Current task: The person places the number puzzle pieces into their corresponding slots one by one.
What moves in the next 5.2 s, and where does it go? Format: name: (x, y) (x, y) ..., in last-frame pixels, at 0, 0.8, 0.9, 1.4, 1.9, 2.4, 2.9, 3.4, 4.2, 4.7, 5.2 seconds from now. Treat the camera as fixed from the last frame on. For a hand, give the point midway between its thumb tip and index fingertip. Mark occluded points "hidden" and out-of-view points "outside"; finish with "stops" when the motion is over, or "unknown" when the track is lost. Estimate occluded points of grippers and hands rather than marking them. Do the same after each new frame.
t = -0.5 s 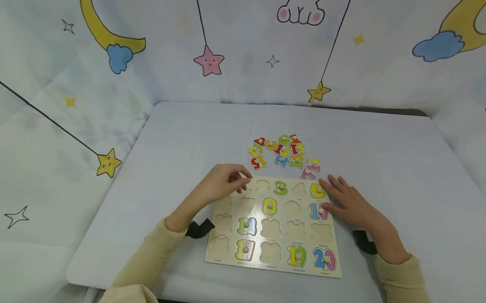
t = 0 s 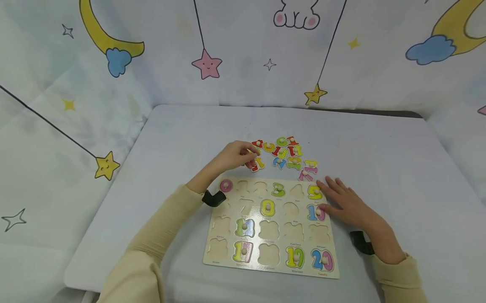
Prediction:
yellow and red number 15 piece: (256, 165) (257, 166) (257, 166) (257, 166) (257, 167) (259, 166) (269, 169) (280, 184) (318, 241) (318, 242) (316, 238)
left hand: (258, 157) (260, 164) (259, 164) (258, 165) (258, 164) (259, 164) (268, 168) (283, 185) (322, 246) (322, 247) (318, 236)

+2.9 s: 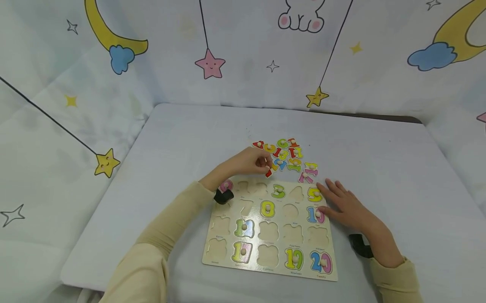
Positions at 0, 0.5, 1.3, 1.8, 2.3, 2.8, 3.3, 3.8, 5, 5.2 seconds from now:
yellow and red number 15 piece: (270, 170) (282, 185) (319, 243) (318, 244) (317, 240) (318, 240) (320, 241) (322, 248) stops
left hand: (270, 169) (285, 186) (322, 247) (322, 249) (318, 238) (315, 246) (318, 244) (324, 243) (329, 250) (329, 248)

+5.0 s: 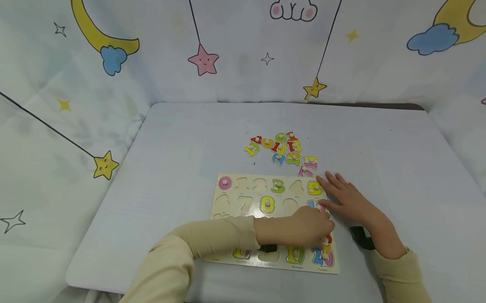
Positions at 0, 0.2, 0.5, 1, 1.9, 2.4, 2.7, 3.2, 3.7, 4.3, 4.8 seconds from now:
yellow and red number 15 piece: (325, 242) (325, 242) (327, 240) (324, 225) (320, 231) stops
left hand: (329, 244) (329, 242) (331, 239) (327, 223) (325, 226) (326, 238) (321, 247) (320, 239) (291, 168) (254, 138) (254, 146)

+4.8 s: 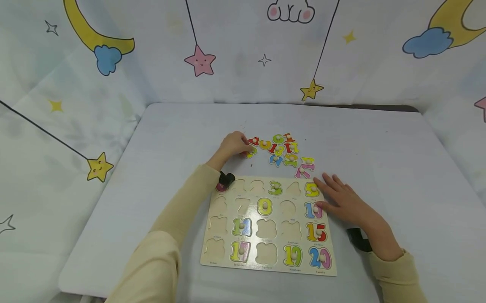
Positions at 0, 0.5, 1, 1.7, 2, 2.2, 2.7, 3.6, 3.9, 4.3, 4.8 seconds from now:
yellow and green number 13 piece: (251, 152) (252, 153) (254, 152) (259, 163) (263, 186) (262, 202) (263, 228) (267, 229) stops
left hand: (251, 147) (253, 149) (255, 151) (261, 164) (264, 186) (264, 201) (266, 227) (271, 229) stops

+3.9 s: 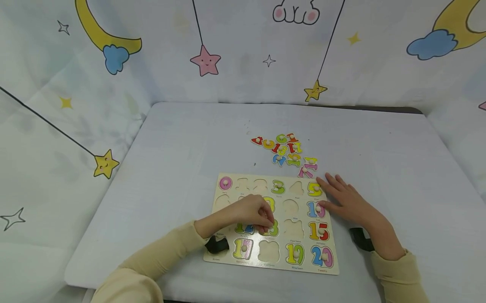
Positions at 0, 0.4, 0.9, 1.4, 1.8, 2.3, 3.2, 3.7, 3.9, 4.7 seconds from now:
left hand: (274, 228) (273, 228) (273, 226) (269, 196) (260, 156) (258, 135) (261, 140) stops

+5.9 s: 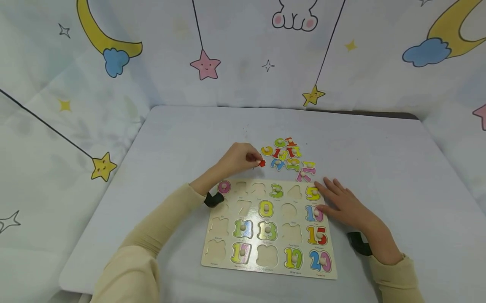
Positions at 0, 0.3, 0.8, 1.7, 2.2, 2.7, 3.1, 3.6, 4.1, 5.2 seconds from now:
red number 4 piece: (260, 162) (281, 175) (297, 191) stops
left hand: (262, 163) (282, 177) (299, 191) (299, 193) (298, 193) (280, 173) (268, 145) (268, 149) stops

